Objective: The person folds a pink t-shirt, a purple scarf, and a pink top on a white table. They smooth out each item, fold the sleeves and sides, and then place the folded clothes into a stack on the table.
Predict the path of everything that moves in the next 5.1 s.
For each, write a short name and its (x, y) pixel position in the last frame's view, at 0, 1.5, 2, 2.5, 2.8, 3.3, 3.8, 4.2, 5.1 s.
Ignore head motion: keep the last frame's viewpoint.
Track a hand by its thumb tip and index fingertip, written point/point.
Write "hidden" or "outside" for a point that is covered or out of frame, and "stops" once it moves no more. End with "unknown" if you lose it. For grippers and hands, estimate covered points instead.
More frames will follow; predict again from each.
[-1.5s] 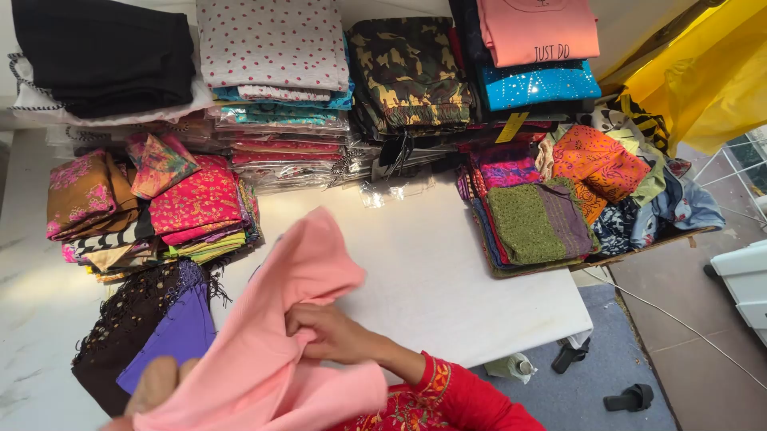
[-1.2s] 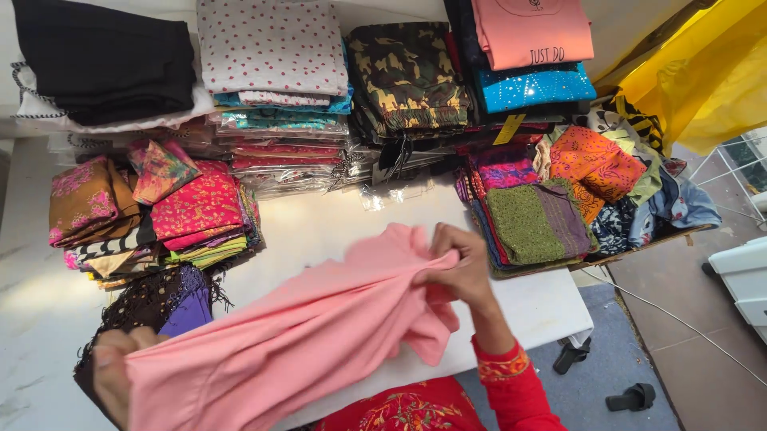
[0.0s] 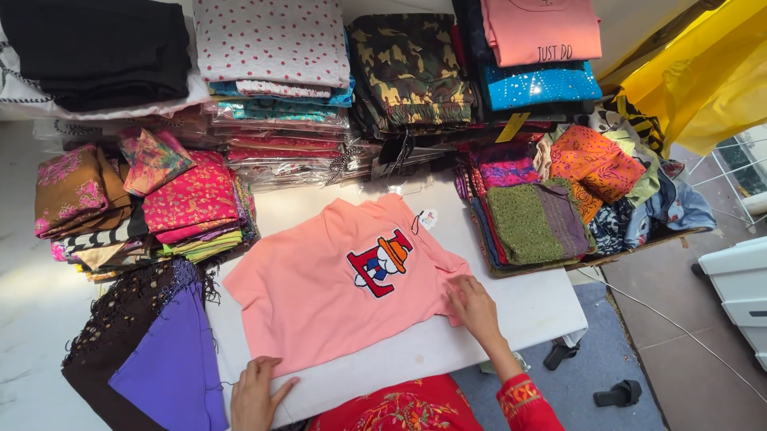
pink t-shirt with cartoon print: (342, 287) (391, 320) (359, 281) (347, 272) (352, 265) (351, 290) (357, 278) (446, 315) (376, 298)
right hand: (449, 295)/(452, 286) (553, 350)/(538, 331) (495, 207)/(502, 191) (448, 301)/(467, 279) (495, 275)/(491, 266) (469, 322)/(481, 310) (498, 276)/(495, 274) (606, 266)/(602, 248) (520, 230)/(514, 216)

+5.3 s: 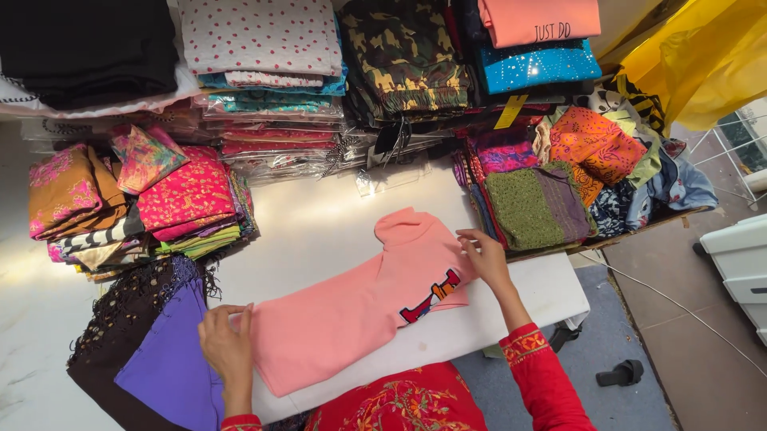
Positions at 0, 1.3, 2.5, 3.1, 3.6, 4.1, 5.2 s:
pink t-shirt with cartoon print: (360, 309) (399, 268) (386, 248) (356, 247) (363, 280) (371, 257) (362, 267)
left hand: (251, 310)/(241, 311) (264, 328)/(256, 325) (180, 274)/(168, 270) (251, 363)/(255, 350) (265, 401)/(262, 384) (262, 315)/(236, 297) (330, 344)/(319, 317)
right hand: (466, 237)/(463, 226) (548, 193)/(545, 191) (563, 137)/(568, 124) (501, 279)/(502, 250) (484, 320)/(486, 299) (488, 262)/(492, 243) (427, 306)/(436, 277)

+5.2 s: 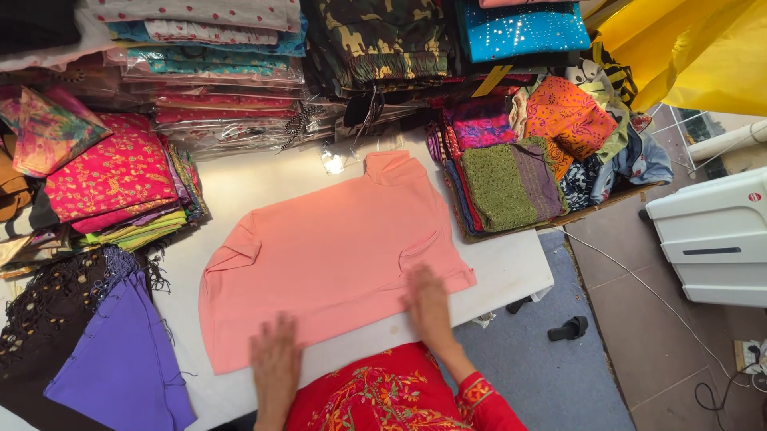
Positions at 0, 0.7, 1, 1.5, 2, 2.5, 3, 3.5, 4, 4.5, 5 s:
pink t-shirt with cartoon print: (333, 261) (331, 263) (338, 268) (338, 285) (339, 289) (342, 289) (334, 284) (335, 286) (338, 288) (335, 281) (331, 282)
left hand: (301, 344)/(287, 318) (266, 278)/(247, 262) (231, 258)/(231, 246) (202, 300)/(197, 293) (213, 302)/(191, 286) (314, 285)/(301, 258) (238, 308)/(222, 287) (232, 335)/(219, 324) (248, 331)/(228, 312) (246, 330)/(228, 313) (238, 332)/(230, 318)
right hand: (404, 299)/(413, 269) (409, 200)/(408, 182) (393, 177)/(388, 147) (443, 233)/(436, 224) (448, 249)/(445, 238) (337, 278)/(338, 244) (421, 234)/(428, 209) (423, 268)/(424, 259) (413, 250)/(424, 223) (433, 260)/(430, 247) (438, 275)/(440, 265)

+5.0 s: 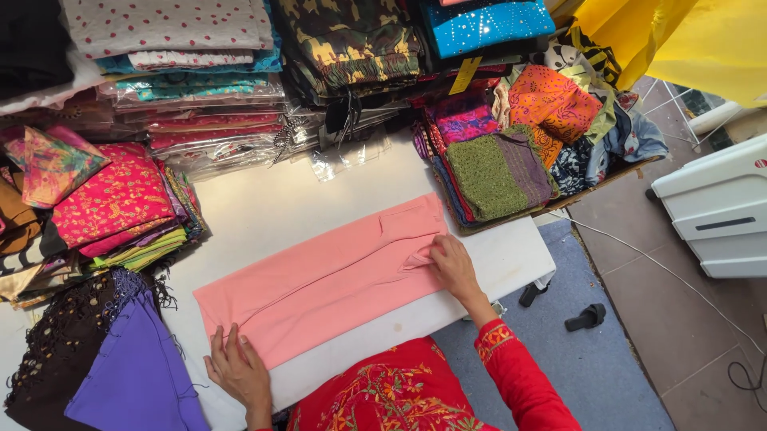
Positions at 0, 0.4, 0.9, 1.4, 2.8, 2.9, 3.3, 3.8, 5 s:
pink t-shirt with cartoon print: (328, 283) (331, 284) (337, 283) (350, 280) (373, 266) (362, 271) (364, 279) (382, 267) (368, 273)
left hand: (244, 338)/(235, 326) (246, 338)/(232, 328) (235, 340)/(214, 340) (255, 327)/(238, 328) (305, 303)/(294, 295) (291, 304)/(289, 293) (333, 298)/(309, 273) (380, 311)/(366, 282) (378, 334)/(369, 300)
right hand: (433, 266)/(433, 255) (431, 293)/(438, 267) (409, 275)/(424, 244) (392, 274)/(406, 241) (320, 303)/(326, 263) (307, 300)/(315, 262) (335, 279)/(327, 266) (411, 237)/(418, 229) (378, 262)/(387, 230)

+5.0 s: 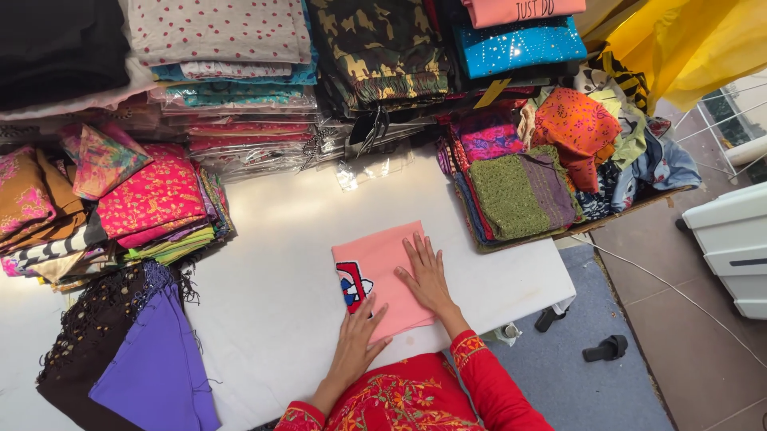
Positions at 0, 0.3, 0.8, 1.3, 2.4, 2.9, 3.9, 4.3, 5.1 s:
pink t-shirt with cartoon print: (386, 279) (388, 282) (284, 252) (331, 273) (331, 267) (357, 287) (364, 283) (364, 279) (358, 275)
left hand: (392, 340)/(386, 305) (366, 284)/(339, 274) (329, 249)/(321, 223) (415, 327)/(413, 315) (356, 318)/(342, 296) (414, 377)/(425, 357) (260, 262)/(237, 255) (266, 256)/(231, 259) (278, 252)/(235, 244)
right hand: (397, 269)/(408, 238) (418, 276)/(430, 250) (436, 266)/(442, 247) (421, 266)/(424, 249) (377, 251)/(367, 225) (473, 322)/(465, 311) (450, 275)/(460, 265) (339, 218)/(339, 201) (319, 209)/(319, 203)

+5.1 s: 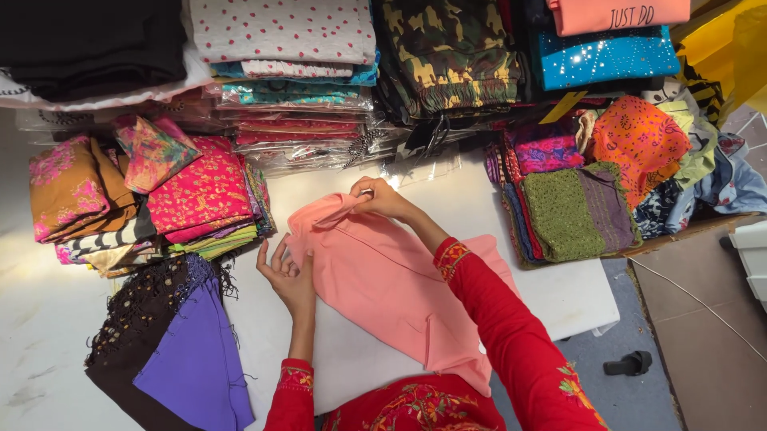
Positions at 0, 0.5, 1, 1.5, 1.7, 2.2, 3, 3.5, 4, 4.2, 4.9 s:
pink t-shirt with cartoon print: (389, 281) (440, 297) (399, 277) (391, 279) (389, 278) (386, 277) (376, 276) (370, 272) stops
left hand: (310, 253)/(267, 241) (447, 344)/(458, 327) (293, 268)/(270, 266) (401, 314)/(396, 301) (410, 320)/(407, 308) (407, 322)/(405, 312) (256, 312)/(242, 318) (258, 265)/(252, 256) (253, 246)/(241, 252) (252, 239)/(237, 242) (266, 250)/(246, 252)
right hand: (353, 209)/(353, 202) (475, 252)/(468, 254) (423, 214)/(416, 188) (469, 255)/(469, 246) (468, 297)/(466, 284) (472, 315)/(474, 302) (487, 223)/(499, 220) (455, 232)/(455, 212) (478, 273)/(481, 262) (489, 227)/(486, 222) (455, 237)/(467, 216)

